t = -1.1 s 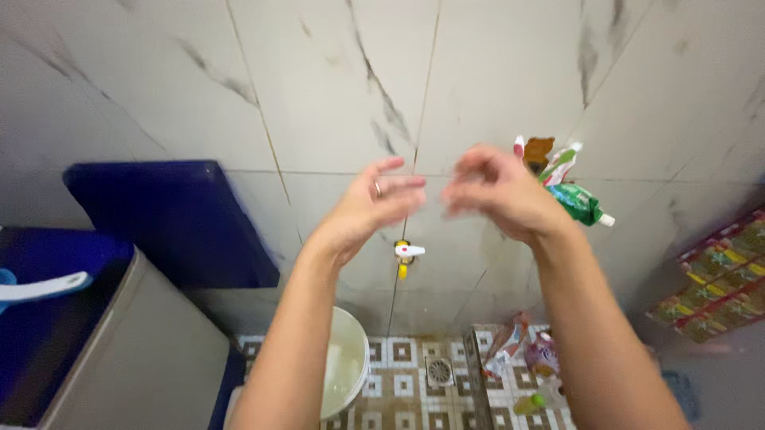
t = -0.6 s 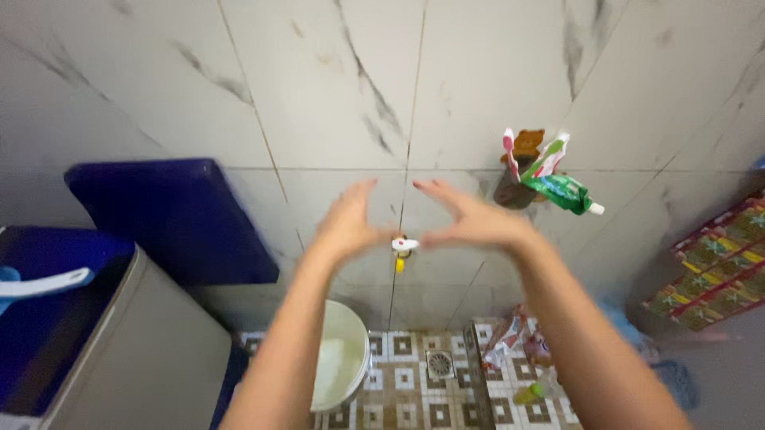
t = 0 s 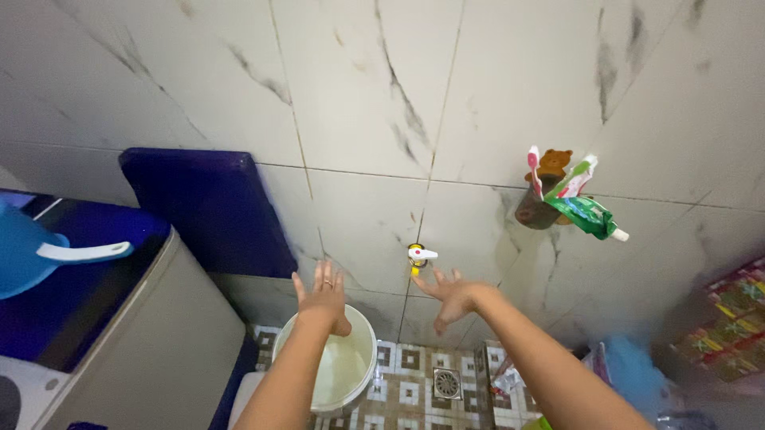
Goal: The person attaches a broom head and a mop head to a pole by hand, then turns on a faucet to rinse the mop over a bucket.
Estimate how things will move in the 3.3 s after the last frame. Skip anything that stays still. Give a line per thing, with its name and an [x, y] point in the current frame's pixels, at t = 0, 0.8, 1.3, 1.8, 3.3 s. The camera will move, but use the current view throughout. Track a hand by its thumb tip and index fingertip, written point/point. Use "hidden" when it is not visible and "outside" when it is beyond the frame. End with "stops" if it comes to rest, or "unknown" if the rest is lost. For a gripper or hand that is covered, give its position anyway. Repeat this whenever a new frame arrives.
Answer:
left hand: [339, 325]/[336, 271] [348, 152]/[328, 81] [327, 155]/[312, 83] [324, 157]/[311, 85] [342, 169]/[324, 99]
right hand: [441, 330]/[415, 276] [407, 149]/[426, 78] [401, 151]/[421, 75] [398, 155]/[416, 77] [405, 175]/[422, 103]

